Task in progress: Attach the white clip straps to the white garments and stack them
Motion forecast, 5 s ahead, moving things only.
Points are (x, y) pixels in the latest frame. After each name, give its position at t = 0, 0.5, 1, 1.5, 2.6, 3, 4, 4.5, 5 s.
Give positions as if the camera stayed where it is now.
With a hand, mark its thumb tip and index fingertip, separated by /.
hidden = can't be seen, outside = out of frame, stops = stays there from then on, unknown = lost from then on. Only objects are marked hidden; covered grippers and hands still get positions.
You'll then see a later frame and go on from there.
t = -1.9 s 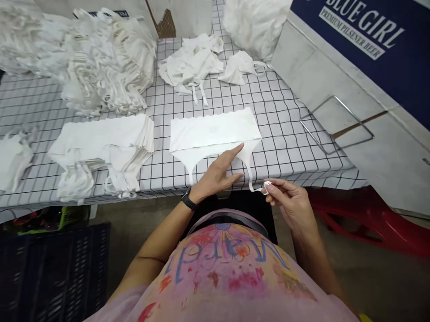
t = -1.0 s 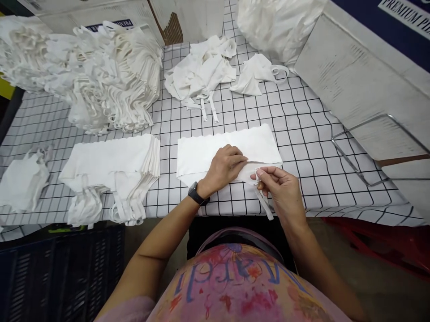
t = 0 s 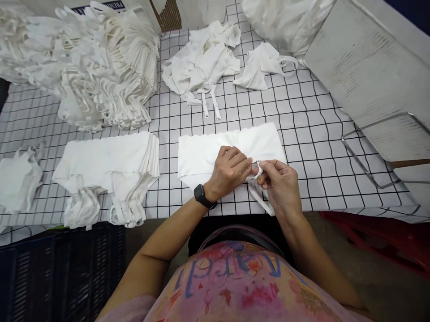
white bra top with clip straps: (230, 152) (230, 152) (230, 152) (231, 155) (230, 168) (224, 181) (222, 180) (228, 169) (230, 163)
left hand: (250, 161)/(250, 165) (251, 162)/(250, 166) (253, 165)/(251, 169) (251, 160)/(249, 167) (208, 228)/(210, 222) (207, 229)/(211, 226) (211, 226)/(212, 236) (210, 180)/(213, 172) (210, 169)/(213, 170)
right hand: (258, 162)/(260, 167) (257, 162)/(260, 167) (254, 164)/(257, 170) (264, 179)/(264, 174) (208, 236)/(211, 236) (226, 269)/(228, 267) (233, 270)/(230, 255) (225, 220)/(225, 212) (221, 191)/(225, 187)

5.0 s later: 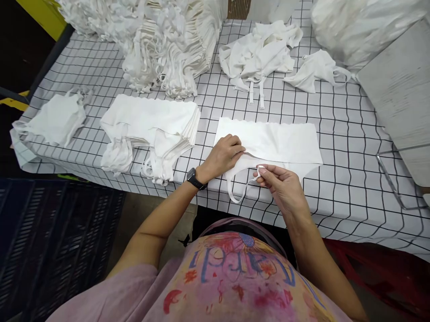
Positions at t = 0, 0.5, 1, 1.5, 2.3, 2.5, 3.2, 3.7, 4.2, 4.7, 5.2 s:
right hand: (257, 168)/(257, 168) (249, 155)/(252, 162) (248, 152)/(248, 154) (250, 150)/(251, 154) (249, 151)/(250, 156) (247, 152)/(248, 157) (248, 151)/(249, 155) (248, 151)/(248, 156) (247, 151)/(247, 156) (243, 153)/(247, 159) (242, 153)/(246, 163)

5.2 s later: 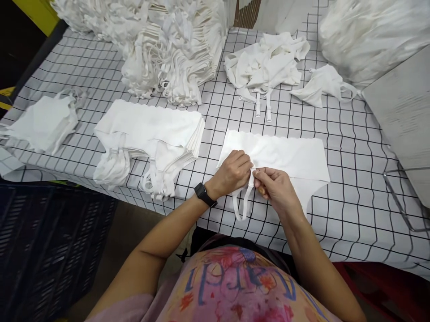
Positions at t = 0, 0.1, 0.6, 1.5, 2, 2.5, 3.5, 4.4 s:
right hand: (251, 170)/(254, 180) (258, 166)/(255, 171) (260, 165)/(256, 159) (260, 160)/(257, 154) (257, 158)/(256, 165) (257, 163)/(257, 159) (280, 167)/(277, 159) (302, 189)/(300, 183)

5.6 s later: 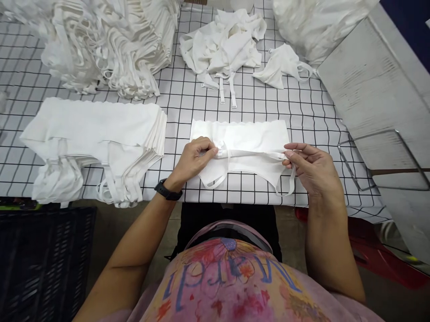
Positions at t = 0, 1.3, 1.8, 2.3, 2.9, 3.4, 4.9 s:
left hand: (219, 149)/(214, 158) (219, 148)/(215, 157) (219, 148)/(214, 156) (219, 148)/(215, 156) (219, 148)/(217, 154) (217, 150)/(217, 152) (189, 134)/(195, 132)
right hand: (283, 151)/(285, 147) (281, 142)/(284, 139) stops

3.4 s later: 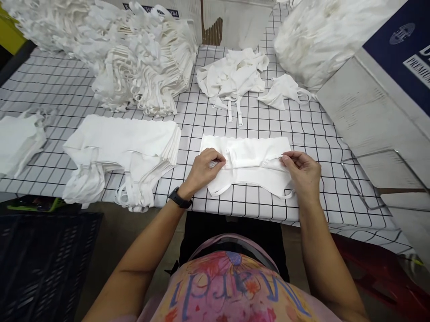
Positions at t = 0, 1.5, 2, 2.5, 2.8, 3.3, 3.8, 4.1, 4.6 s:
white bra top with clip straps: (247, 164) (247, 163) (250, 162) (254, 168) stops
left hand: (224, 162)/(225, 164) (201, 148)/(206, 146) (204, 147)/(208, 150) (217, 165)/(218, 169) (152, 165)/(157, 166) (122, 158)/(128, 148) (123, 152)/(133, 146) (121, 146)/(133, 143) (125, 143)/(136, 141)

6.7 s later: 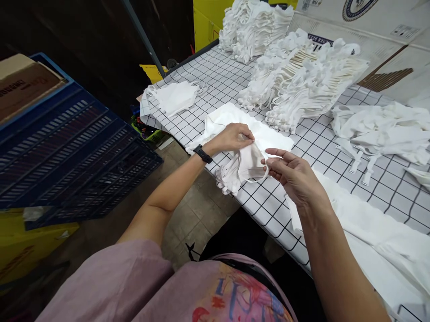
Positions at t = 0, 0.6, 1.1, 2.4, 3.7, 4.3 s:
white bra top with clip straps: (363, 237) (363, 237) (363, 237) (358, 232) (374, 246) (387, 270)
left hand: (251, 142)/(254, 144) (248, 144)/(254, 145) (239, 151)/(245, 151) (313, 225)/(306, 221) (298, 257)/(305, 256) (313, 271)/(312, 266)
right hand: (265, 159)/(265, 152) (255, 177)/(258, 163) (233, 190)/(238, 182) (427, 298)/(429, 288) (385, 314)/(383, 312) (296, 293)/(306, 279)

